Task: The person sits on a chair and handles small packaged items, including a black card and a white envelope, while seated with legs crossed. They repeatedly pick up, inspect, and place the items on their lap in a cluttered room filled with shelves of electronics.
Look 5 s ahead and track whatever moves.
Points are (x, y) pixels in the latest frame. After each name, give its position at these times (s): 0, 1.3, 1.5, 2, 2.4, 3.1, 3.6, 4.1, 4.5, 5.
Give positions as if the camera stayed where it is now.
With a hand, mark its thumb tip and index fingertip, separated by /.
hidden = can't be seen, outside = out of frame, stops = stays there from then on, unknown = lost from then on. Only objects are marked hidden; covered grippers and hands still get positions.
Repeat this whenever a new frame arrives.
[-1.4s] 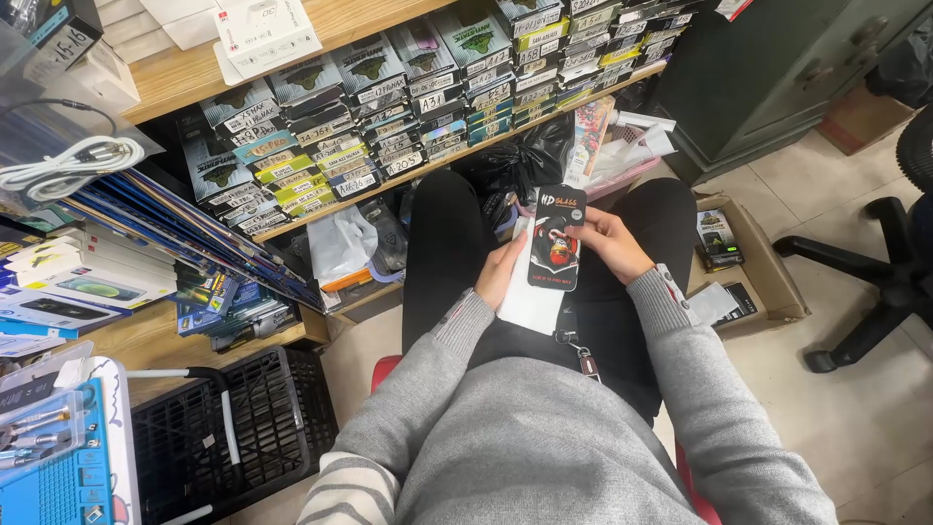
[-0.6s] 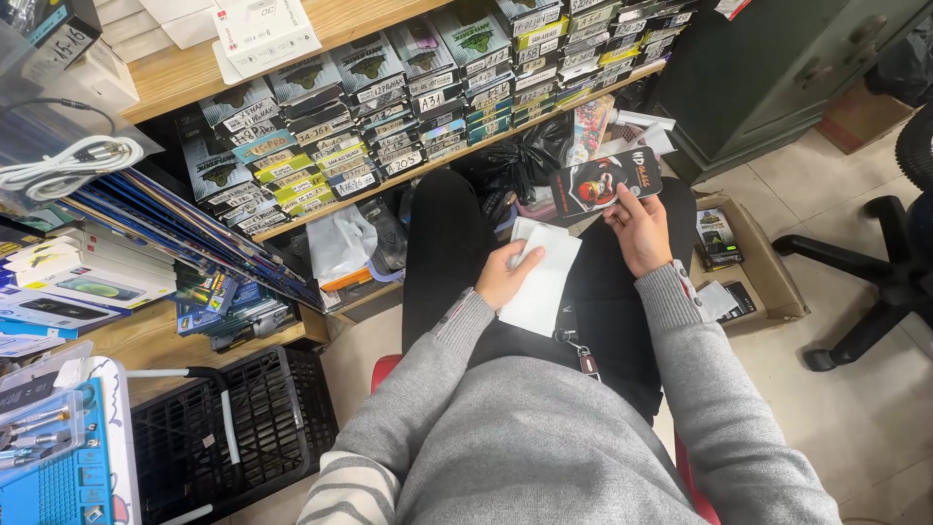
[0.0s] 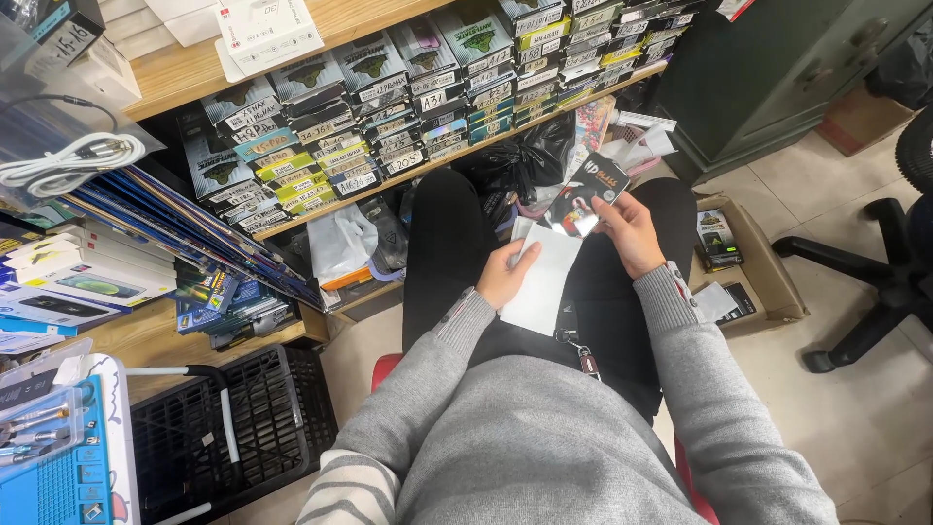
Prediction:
white paper sleeve: (539, 279) (536, 276) (545, 265) (596, 204) (779, 202) (729, 310) (708, 308) stops
white paper sleeve: hidden hidden hidden hidden hidden hidden hidden (541, 267) (552, 252) (542, 242)
stack of white paper sleeves: (531, 280) (527, 278) (530, 269) (527, 278) (533, 268) (536, 267) (531, 267) (530, 266) (518, 264) (528, 278)
left hand: (547, 241)/(544, 242) (541, 235)/(533, 236) (540, 231)/(534, 235) (526, 231)/(525, 233) (530, 239)/(544, 245) (533, 240)/(547, 247) (525, 248)/(541, 240) (535, 248)/(535, 229) (511, 237)/(524, 222) (544, 245)/(542, 239)
right hand: (588, 194)/(585, 196) (559, 241)/(550, 223) (552, 236)/(546, 216) (566, 231)/(560, 214) (753, 224)/(748, 228) (708, 328)/(712, 333) (712, 261)/(708, 264) (550, 222)/(554, 212) (570, 212)/(572, 204) (572, 208)/(573, 197)

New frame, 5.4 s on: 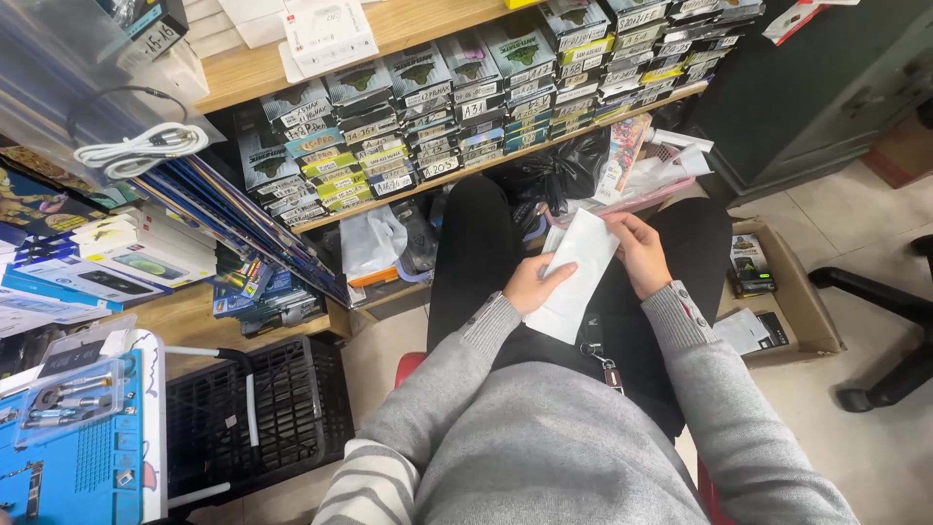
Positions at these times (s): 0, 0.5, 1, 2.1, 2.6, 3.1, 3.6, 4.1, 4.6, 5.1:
black HD glass screen protector: hidden (602, 216) (623, 208) (602, 215) (594, 223) (573, 207) (576, 204) (595, 222) (573, 203) (600, 228)
white paper sleeve: (576, 267) (582, 268) (585, 269) (569, 282) (567, 287) (559, 279) (559, 276) (566, 287) (558, 268) (569, 292)
left hand: (581, 264)/(575, 268) (587, 275)/(580, 268) (588, 270)/(583, 269) (572, 248)/(572, 263) (579, 255)/(572, 273) (559, 243)/(557, 264) (555, 245)/(556, 261) (576, 254)/(570, 274) (555, 244)/(555, 261) (578, 258)/(572, 275)
right hand: (610, 218)/(601, 221) (618, 211)/(613, 210) (631, 203)/(625, 207) (625, 210)/(617, 220) (616, 213)/(641, 178) (575, 242)/(570, 206) (589, 235)/(570, 248) (621, 212)/(636, 172) (568, 258)/(549, 240) (637, 205)/(614, 188)

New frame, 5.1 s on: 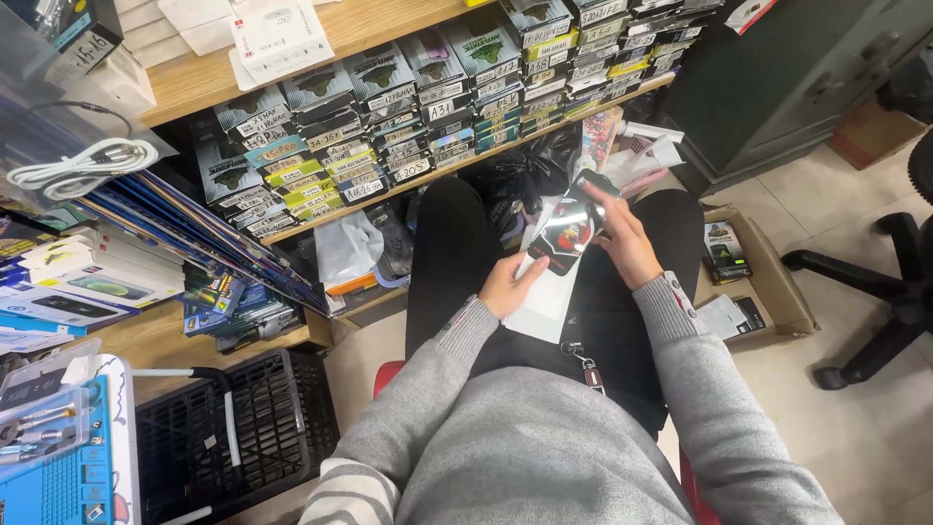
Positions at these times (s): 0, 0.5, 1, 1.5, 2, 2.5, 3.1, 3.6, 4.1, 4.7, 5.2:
black HD glass screen protector: (573, 223) (562, 213) (554, 205) (572, 225) (558, 213) (558, 209) (563, 218) (538, 198) (537, 198) (560, 214) (556, 214)
white paper sleeve: (545, 289) (541, 283) (537, 277) (545, 288) (539, 282) (539, 280) (541, 282) (533, 268) (533, 268) (540, 279) (540, 280)
stack of white paper sleeves: (539, 305) (537, 299) (535, 295) (540, 304) (535, 298) (536, 296) (538, 298) (532, 283) (532, 282) (536, 297) (536, 297)
left hand: (552, 254)/(548, 272) (545, 246)/(542, 266) (538, 245)/(538, 261) (549, 256)/(543, 277) (542, 245)/(539, 265) (540, 246)/(540, 264) (540, 252)/(537, 271) (526, 236)/(528, 255) (526, 236)/(528, 256) (544, 245)/(542, 265) (541, 246)/(540, 267)
right hand: (607, 198)/(584, 182) (555, 231)/(552, 193) (540, 247)/(518, 242) (619, 186)/(590, 167) (561, 222)/(534, 205) (592, 200)/(533, 226) (611, 189)/(596, 163) (561, 230)/(530, 232) (558, 238)/(542, 259) (620, 191)/(593, 176) (574, 217)/(563, 189)

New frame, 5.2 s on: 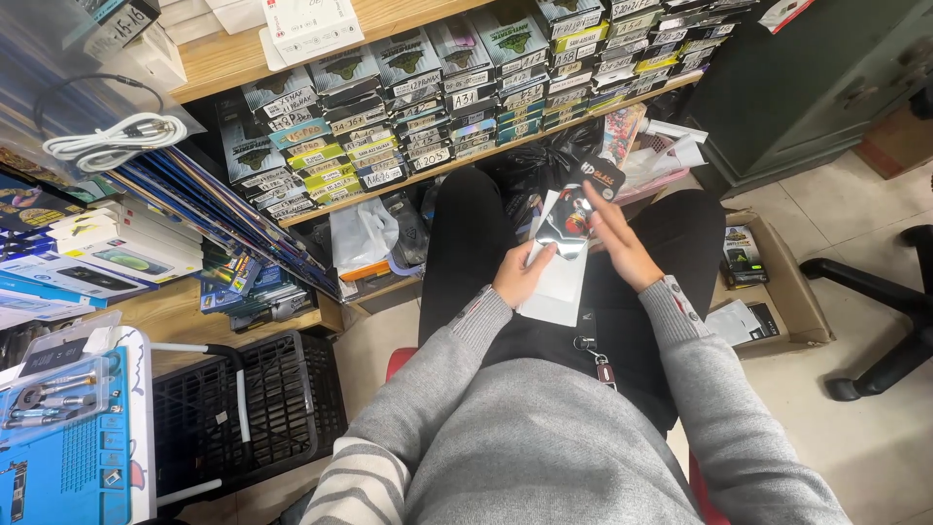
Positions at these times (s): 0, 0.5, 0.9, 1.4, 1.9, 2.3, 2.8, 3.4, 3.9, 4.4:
black HD glass screen protector: (577, 209) (555, 192) (566, 196) (588, 216) (583, 208) (594, 218) (595, 228) (576, 208) (587, 211) (593, 215)
left hand: (560, 241)/(557, 261) (542, 231)/(544, 248) (552, 236)/(553, 251) (570, 247)/(567, 263) (564, 246)/(562, 261) (571, 253)/(568, 268) (573, 255)/(569, 273) (561, 241)/(558, 261) (560, 250)/(558, 265) (571, 248)/(567, 266)
right hand: (596, 212)/(586, 183) (563, 243)/(541, 233) (593, 213)/(569, 227) (637, 190)/(616, 179) (576, 227)/(563, 201) (590, 223)/(572, 221) (622, 198)/(614, 170) (568, 241)/(551, 222) (615, 207)/(590, 203) (612, 203)/(614, 183)

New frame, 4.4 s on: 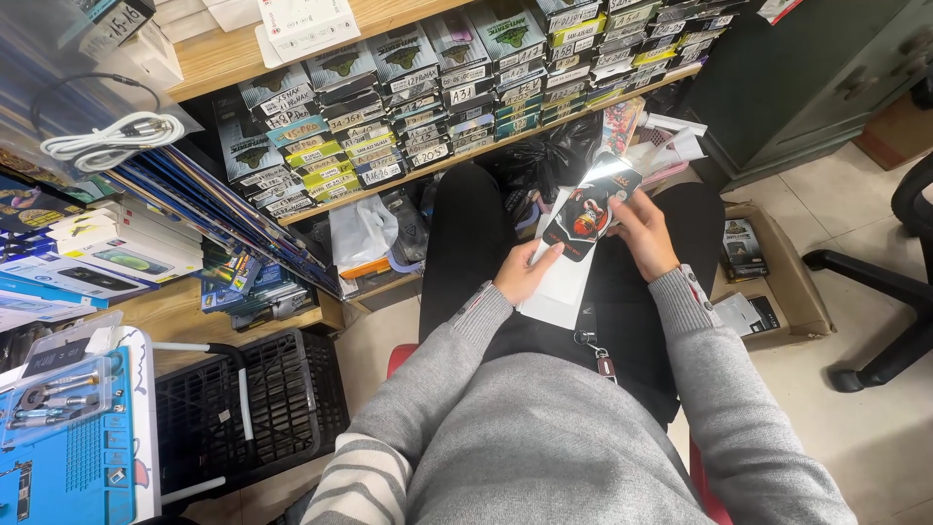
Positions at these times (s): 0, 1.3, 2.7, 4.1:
black HD glass screen protector: (592, 210) (627, 185) (593, 205) hidden
white paper sleeve: (561, 277) (559, 274) (561, 275) (564, 238)
stack of white paper sleeves: (555, 293) (552, 282) (551, 286) (545, 269)
left hand: (570, 243)/(566, 261) (569, 247)/(564, 245) (571, 246)/(565, 245) (559, 230)/(548, 227)
right hand: (610, 198)/(612, 177) (628, 184)/(629, 183) (588, 214)/(606, 173) (558, 253)/(555, 233)

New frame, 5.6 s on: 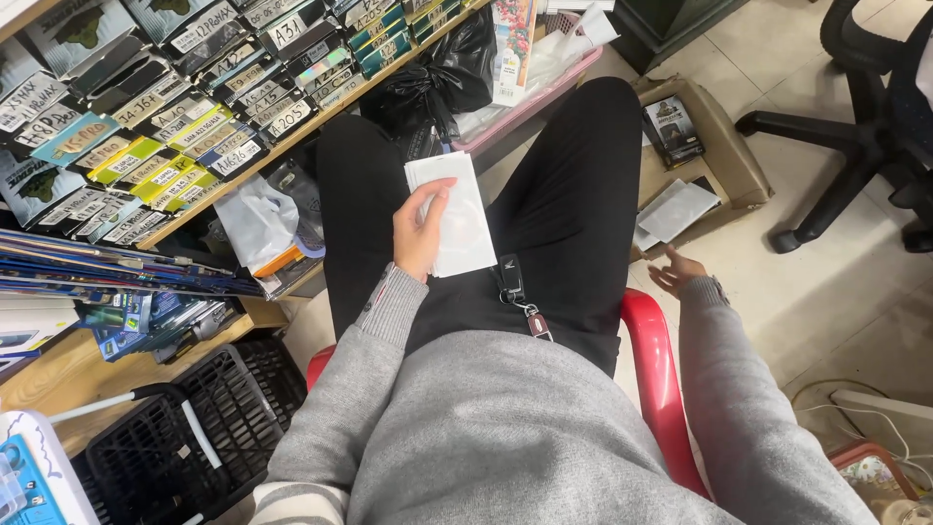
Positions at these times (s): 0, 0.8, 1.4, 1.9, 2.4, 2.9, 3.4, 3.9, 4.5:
black HD glass screen protector: hidden hidden hidden hidden hidden hidden hidden (510, 113) (560, 96)
white paper sleeve: hidden (458, 218) (472, 168) (463, 174) (465, 177) (467, 182) (467, 183) (465, 181) (450, 171)
stack of white paper sleeves: (450, 214) (444, 217) (451, 233) (461, 247) (463, 249) (462, 254) (463, 256) (461, 252) (458, 242)
left hand: (445, 187)/(454, 180) (443, 200)/(443, 176) (426, 184)/(438, 171) (458, 191)/(455, 185) (462, 195)/(461, 194) (466, 199)/(465, 202) (466, 199)/(466, 205) (459, 194)/(462, 204) (439, 188)/(446, 195)
right hand: (668, 243)/(670, 253) (476, 145)/(478, 137) (499, 130)/(499, 111) (492, 133)/(492, 120) (502, 125)/(498, 122) (501, 123)/(493, 130) (496, 128)/(494, 127) (503, 120)/(501, 134) (598, 65)/(582, 85)

